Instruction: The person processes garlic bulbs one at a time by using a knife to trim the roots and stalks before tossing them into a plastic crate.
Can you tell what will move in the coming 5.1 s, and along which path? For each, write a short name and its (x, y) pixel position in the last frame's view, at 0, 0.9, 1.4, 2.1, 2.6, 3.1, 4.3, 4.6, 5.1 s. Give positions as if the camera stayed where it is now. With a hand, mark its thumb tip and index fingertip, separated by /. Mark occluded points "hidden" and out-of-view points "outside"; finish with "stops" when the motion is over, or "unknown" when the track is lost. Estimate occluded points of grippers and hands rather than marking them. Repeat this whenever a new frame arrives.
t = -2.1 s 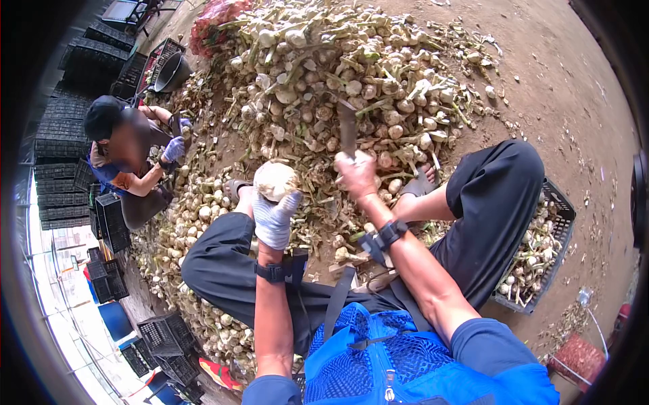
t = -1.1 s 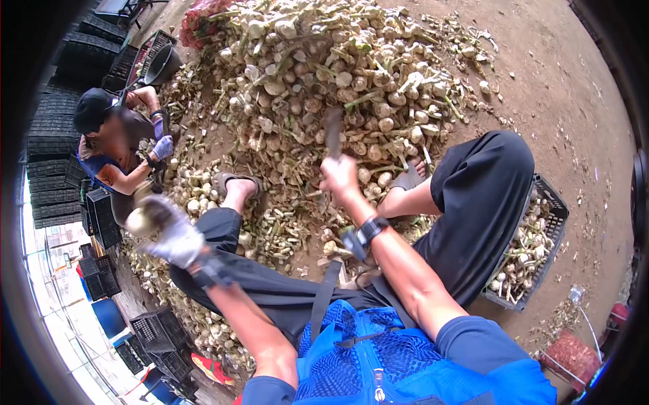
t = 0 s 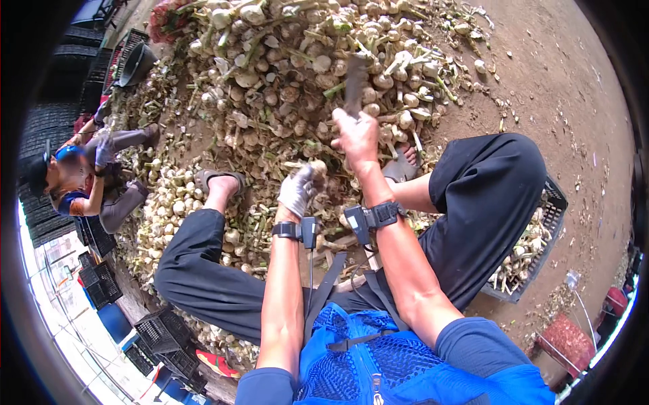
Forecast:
cleaver knife: (354, 89) (258, 163) (250, 196) (309, 123) (290, 114) (296, 163) (363, 85) (306, 111) (269, 153)
garlic bulb with stalk: (315, 169) (238, 169) (244, 175) (250, 197) (230, 190) (211, 202) hidden hidden hidden
garlic bulb with stalk: hidden hidden hidden hidden hidden hidden hidden (286, 161) (235, 175)
left hand: (310, 166)/(318, 168) (256, 181)/(244, 158) (259, 194)/(250, 174) (276, 206)/(259, 177) (244, 191)/(229, 171) (198, 199)/(203, 184) (340, 204)/(329, 190) (275, 148)/(291, 156) (259, 184)/(244, 162)
right hand: (335, 112)/(337, 118) (265, 170)/(277, 163) (265, 187)/(272, 177) (302, 151)/(303, 158) (265, 154)/(267, 158) (300, 174)/(304, 175) (338, 106)/(337, 113) (293, 137)/(301, 147) (270, 164)/(280, 162)

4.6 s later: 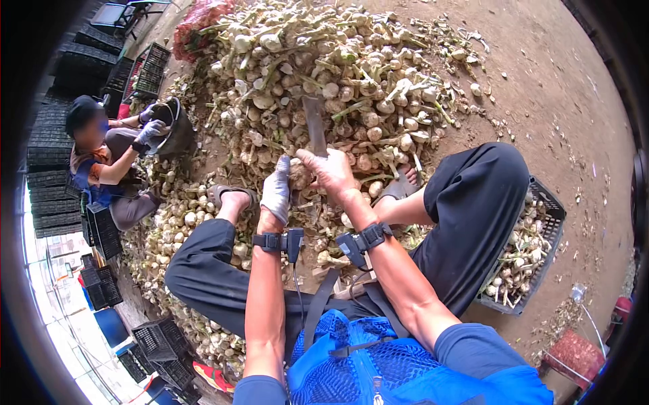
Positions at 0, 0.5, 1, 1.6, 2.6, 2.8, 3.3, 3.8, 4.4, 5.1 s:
cleaver knife: (315, 129) (283, 161) (263, 199) (300, 152) (327, 152) (300, 152) (279, 154) (356, 126) (373, 111) (306, 151)
garlic bulb with stalk: (297, 172) (252, 178) (261, 182) (257, 188) (253, 193) (247, 180) (222, 188) (122, 257) hidden hidden
left hand: (288, 160)/(302, 168) (273, 186)/(261, 168) (275, 197)/(265, 180) (285, 196)/(259, 175) (272, 195)/(245, 175) (257, 190)/(253, 167) (225, 203)/(230, 177) (151, 226)/(155, 202) (330, 246)/(316, 249) (265, 179)/(255, 163)
right hand: (303, 150)/(310, 160) (284, 170)/(292, 170) (277, 195)/(282, 188) (309, 163)/(318, 163) (317, 173)/(320, 179) (287, 173)/(286, 184) (271, 179)/(272, 184) (335, 144)/(333, 150) (348, 125)/(347, 134) (298, 151)/(305, 156)

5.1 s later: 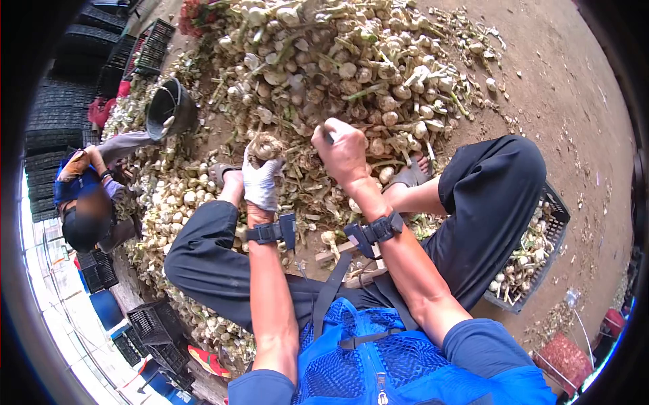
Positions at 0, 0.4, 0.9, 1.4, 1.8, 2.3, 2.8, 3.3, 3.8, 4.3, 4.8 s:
cleaver knife: (326, 130) (247, 188) (269, 185) (302, 138) (299, 123) (321, 131) (407, 84) (387, 85) (388, 81) (261, 166) (261, 188)
garlic bulb with stalk: (265, 149) (247, 168) (263, 168) (266, 169) (241, 173) (154, 207) hidden hidden hidden hidden hidden
large garlic bulb with stalk: (358, 204) (358, 204) (358, 204) (358, 204) (358, 204) (358, 204) (358, 204) (365, 207) (341, 180) (247, 147) (256, 166)
left hand: (278, 158)/(267, 140) (268, 183)/(258, 170) (277, 186)/(274, 182) (290, 175)/(270, 149) (255, 170)/(240, 157) (145, 217)/(159, 190) (365, 207)/(345, 198) (369, 208)/(355, 193) (343, 176)/(348, 176) (266, 171)/(257, 142) (272, 187)/(262, 168)
right hand: (317, 129)/(324, 136) (276, 185)/(282, 175) (287, 174)/(293, 170) (289, 164)/(289, 172) (281, 160)/(284, 165) (318, 159)/(319, 165) (378, 96)/(377, 105) (362, 103)/(362, 109) (365, 102)/(365, 112) (292, 163)/(299, 153) (280, 177)/(287, 171)

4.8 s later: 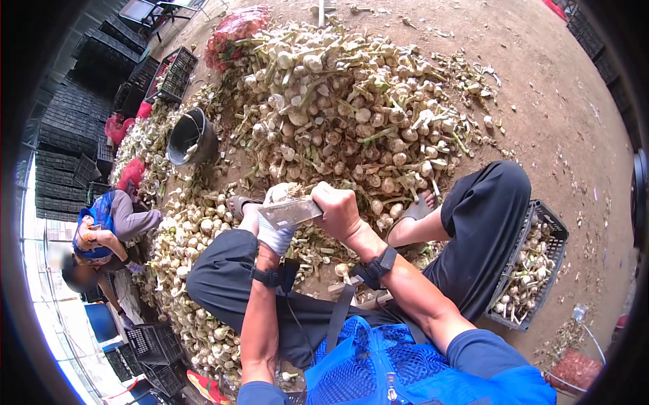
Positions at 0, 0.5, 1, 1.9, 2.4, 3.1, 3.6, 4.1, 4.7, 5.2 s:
cleaver knife: (293, 213) (360, 161) (341, 148) (317, 194) (392, 169) (422, 163) (401, 142) (312, 180) (305, 199) (371, 153)
large garlic bulb with stalk: (287, 194) (300, 194) (265, 189) (278, 191) (164, 248) hidden hidden hidden hidden hidden
garlic bulb with long stalk: hidden hidden hidden hidden hidden (403, 133) (359, 155) (289, 179) (304, 181) (310, 180)
left hand: (301, 213)/(292, 197) (324, 207)/(296, 180) (288, 204)/(271, 175) (282, 205)/(279, 179) (277, 157)/(270, 141) (371, 147)/(371, 145) (325, 189)/(324, 170) (304, 189)/(300, 172) (315, 200)/(310, 183) (328, 190)/(318, 174)
right hand: (310, 204)/(316, 199) (352, 181)/(352, 188) (316, 181)/(317, 186) (322, 206)/(327, 210) (372, 177)/(369, 185) (404, 162)/(398, 175) (381, 148)/(370, 152) (321, 187)/(329, 182) (318, 196)/(326, 188) (358, 173)/(358, 182)

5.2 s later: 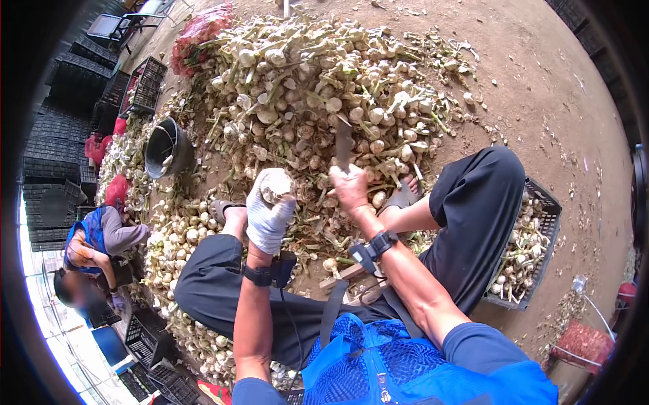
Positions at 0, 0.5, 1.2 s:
cleaver knife: (343, 146) (317, 143) (291, 176)
garlic bulb with long stalk: (276, 186) (235, 189) (247, 187)
left hand: (295, 194)/(284, 178) (232, 191)/(237, 179) (224, 193)/(237, 183)
right hand: (331, 168)/(332, 177) (297, 172)/(292, 171) (292, 199)/(295, 201)

